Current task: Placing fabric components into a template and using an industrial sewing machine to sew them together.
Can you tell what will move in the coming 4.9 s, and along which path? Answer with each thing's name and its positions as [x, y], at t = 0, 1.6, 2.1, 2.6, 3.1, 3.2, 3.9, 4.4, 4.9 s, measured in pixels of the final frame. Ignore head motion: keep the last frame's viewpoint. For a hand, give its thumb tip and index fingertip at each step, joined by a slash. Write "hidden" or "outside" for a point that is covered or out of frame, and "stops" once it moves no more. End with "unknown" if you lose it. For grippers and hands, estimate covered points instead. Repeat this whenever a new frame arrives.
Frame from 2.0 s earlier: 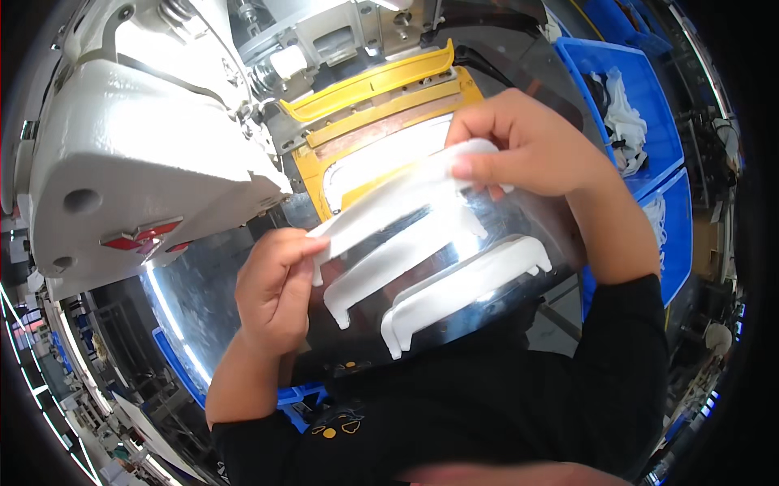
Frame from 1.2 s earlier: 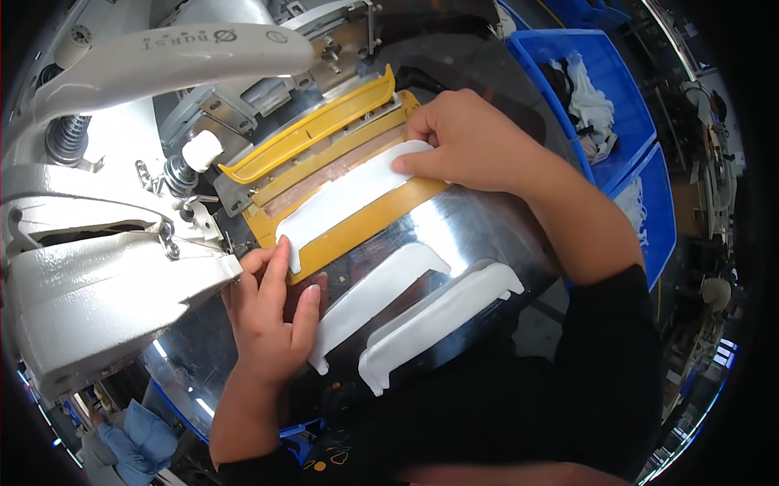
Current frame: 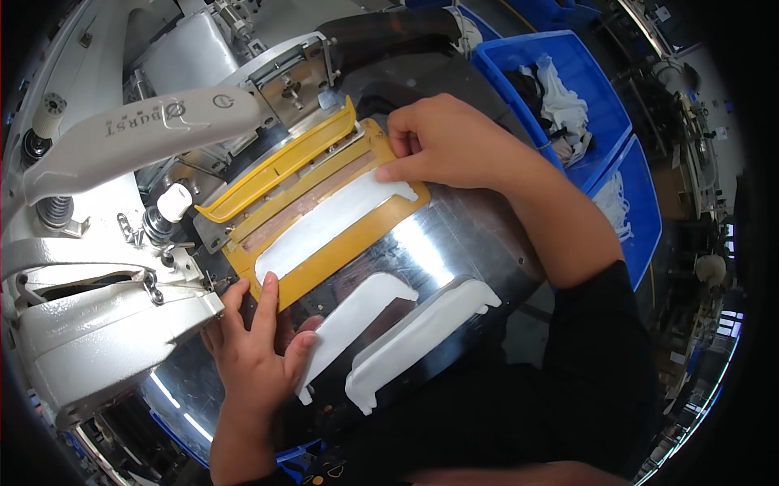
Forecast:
black fabric piece with red stripe: hidden [451, 110] [307, 250] [301, 248] [304, 239] [317, 230] [329, 220] [319, 220] [272, 242]
left hand: [314, 330]/[264, 286] [305, 329]/[275, 297] [296, 321]/[275, 297] [299, 322]/[279, 287] [296, 322]/[278, 288] [296, 323]/[276, 289] [297, 327]/[270, 297] [295, 331]/[265, 297] [325, 329]/[302, 292]
right hand: [385, 181]/[416, 164] [428, 73]/[434, 64] [296, 240]/[303, 227] [298, 238]/[301, 224] [322, 226]/[341, 197] [346, 209]/[368, 183] [422, 185]/[432, 171] [441, 202]/[414, 197] [400, 119]/[401, 124]

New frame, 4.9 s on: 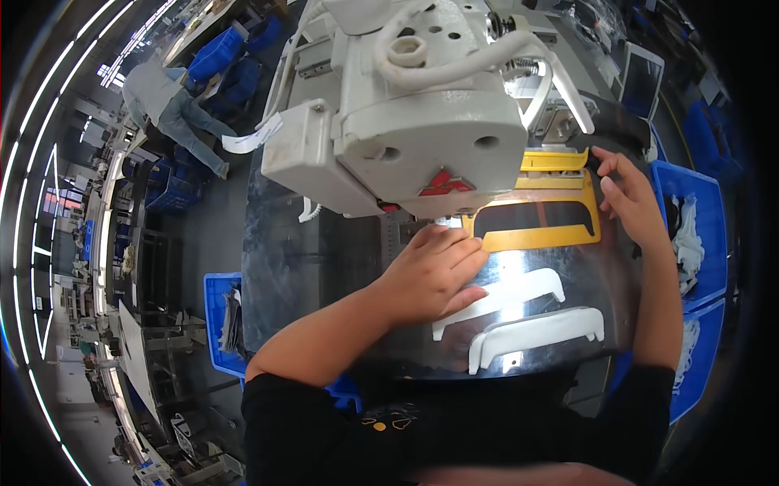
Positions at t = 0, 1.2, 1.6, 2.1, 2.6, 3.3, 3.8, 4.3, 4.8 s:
yellow sewing template: [533, 204] [487, 213] [486, 214] [472, 225] [487, 226] [510, 201] [514, 184] [503, 193] [497, 192]
left hand: [480, 292]/[482, 255] [471, 286]/[471, 237] [483, 299]/[471, 239] [493, 301]/[480, 241] [487, 305]/[480, 248] [474, 302]/[469, 251] [472, 290]/[463, 242] [460, 277]/[445, 230] [451, 267]/[441, 225]
right hand: [601, 181]/[598, 185] [576, 181]/[578, 187] [568, 200]/[574, 199] [529, 279]/[517, 247] [516, 280]/[502, 248] [536, 252]/[530, 227] [535, 233]/[532, 210] [524, 239]/[521, 221] [519, 238]/[520, 224]

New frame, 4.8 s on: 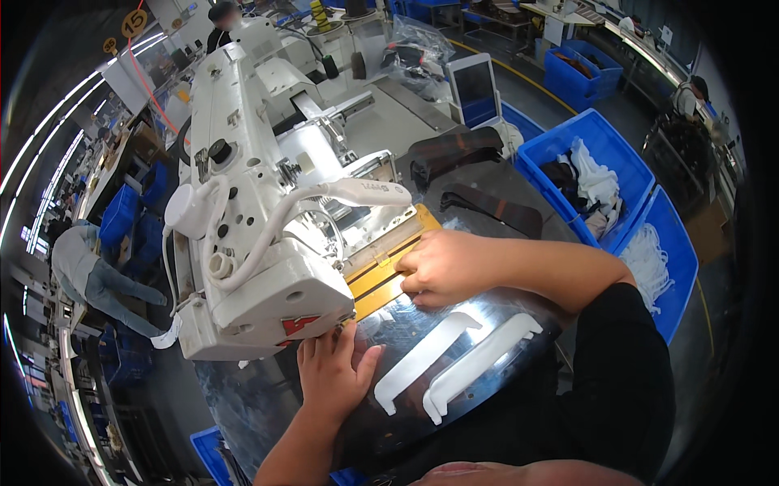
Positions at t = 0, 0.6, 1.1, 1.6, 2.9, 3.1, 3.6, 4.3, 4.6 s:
yellow sewing template: [382, 275] [375, 287] [361, 288] [338, 302] [327, 309] [329, 311] [332, 317] [354, 317] [360, 314]
left hand: [378, 351]/[352, 324] [374, 351]/[347, 321] [366, 357]/[340, 325] [371, 356]/[342, 326] [362, 354]/[331, 321] [362, 354]/[331, 322] [363, 357]/[334, 328] [382, 366]/[352, 341] [380, 365]/[352, 341]
right hand: [422, 298]/[417, 287] [417, 310]/[404, 299] [403, 309]/[393, 300] [403, 326]/[373, 311] [403, 332]/[373, 315] [403, 332]/[374, 315] [402, 329]/[384, 314] [400, 320]/[406, 311] [400, 317]/[404, 309]

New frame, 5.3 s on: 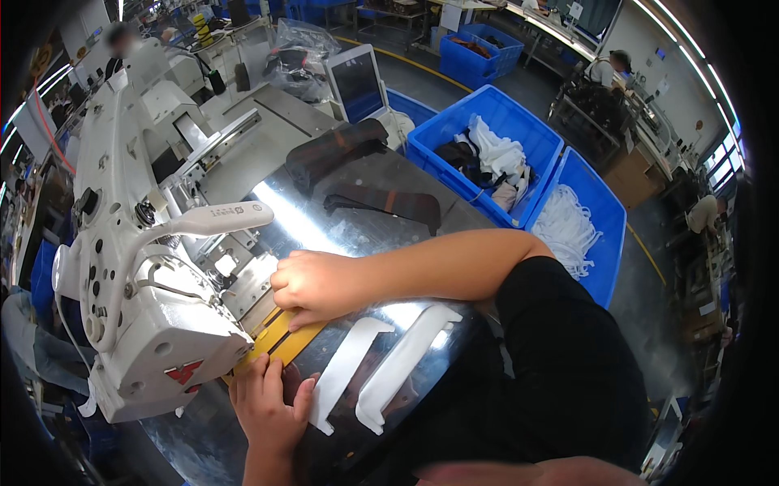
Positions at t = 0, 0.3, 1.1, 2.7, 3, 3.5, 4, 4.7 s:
white curved trim strip: hidden hidden hidden [154, 382] [157, 379] [248, 383] [303, 289] [311, 281]
yellow sewing template: [280, 330] [292, 317] [310, 288] stops
left hand: [310, 382]/[275, 365] [303, 383]/[272, 365] [298, 380]/[275, 365] outside [193, 401]/[180, 399] [298, 401]/[293, 399] [314, 368]/[287, 342] [313, 375]/[283, 341]
right hand: [298, 328]/[296, 308] [308, 311]/[302, 296] [368, 321]/[369, 307] [344, 325]/[335, 312] [343, 342]/[336, 327] [343, 392]/[303, 377] [367, 281]/[342, 270] [350, 257]/[357, 225]

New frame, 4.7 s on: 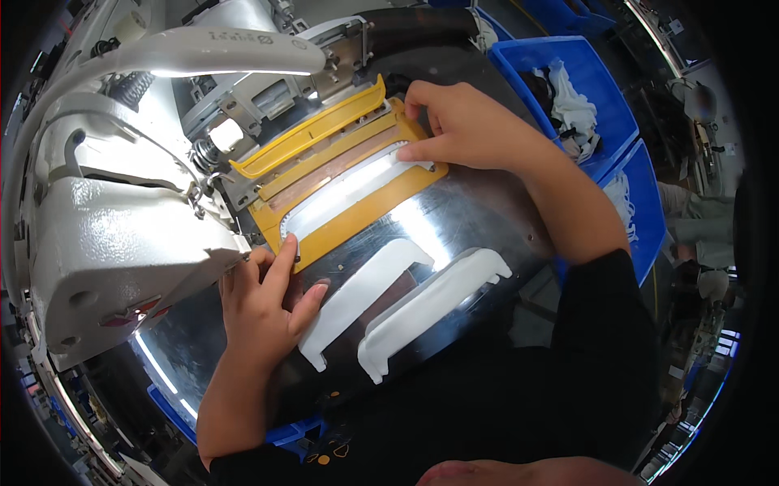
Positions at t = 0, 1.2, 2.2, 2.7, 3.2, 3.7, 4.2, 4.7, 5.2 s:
white fabric piece: [358, 292] [361, 284] [380, 263] [339, 198] [338, 200] [336, 197] [353, 186] stops
left hand: [317, 291]/[290, 244] [325, 307]/[319, 296] [360, 306]/[329, 292] [347, 312]/[319, 292] [328, 293]/[299, 249] [313, 287]/[296, 249] [318, 289]/[295, 239] [318, 301]/[284, 254] [316, 306]/[285, 267]
right hand: [400, 158]/[415, 122] [370, 258]/[381, 227] [423, 281]/[420, 267] [340, 196]/[346, 183] [339, 191]/[347, 177] [343, 185]/[354, 168] [397, 159]/[421, 154] [428, 161]/[431, 150] [439, 92]/[450, 76]

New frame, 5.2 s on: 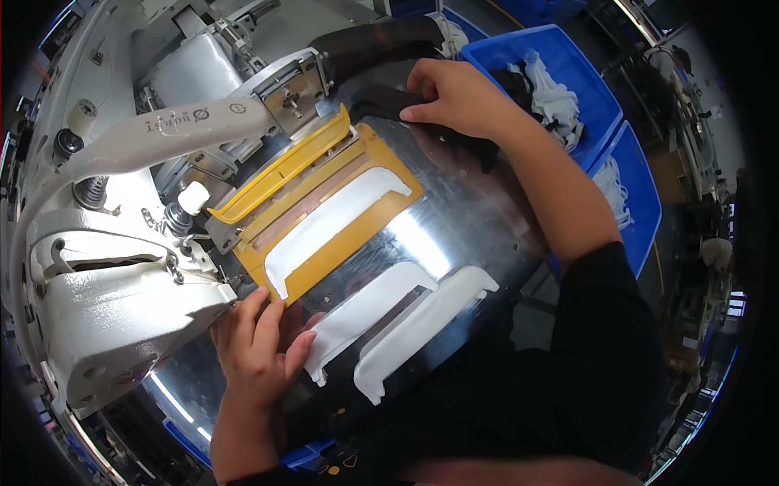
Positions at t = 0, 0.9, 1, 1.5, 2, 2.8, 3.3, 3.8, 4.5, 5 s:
black fabric piece with red stripe: [438, 119] [318, 240] [315, 239] [310, 240] [323, 224] [332, 215] [330, 218] [292, 230] stops
yellow sewing template: [324, 214] [324, 214] [324, 214] [324, 214] [324, 214] [324, 214] [324, 214] [324, 214] [290, 244] [290, 243]
left hand: [310, 334]/[276, 301] [311, 317]/[284, 292] [311, 318]/[285, 289] [309, 319]/[285, 286] [303, 317]/[288, 287] [312, 324]/[284, 293] [319, 336]/[295, 297] [331, 336]/[297, 299] [338, 329]/[303, 282] [344, 329]/[305, 279]
right hand: [408, 108]/[419, 89] [310, 232]/[316, 221] [308, 230]/[314, 218] [309, 235]/[310, 221] [347, 207]/[368, 183] [421, 186]/[411, 179] [438, 197]/[409, 189] [384, 77]/[384, 104] [360, 149]/[375, 143] [358, 158]/[372, 145]

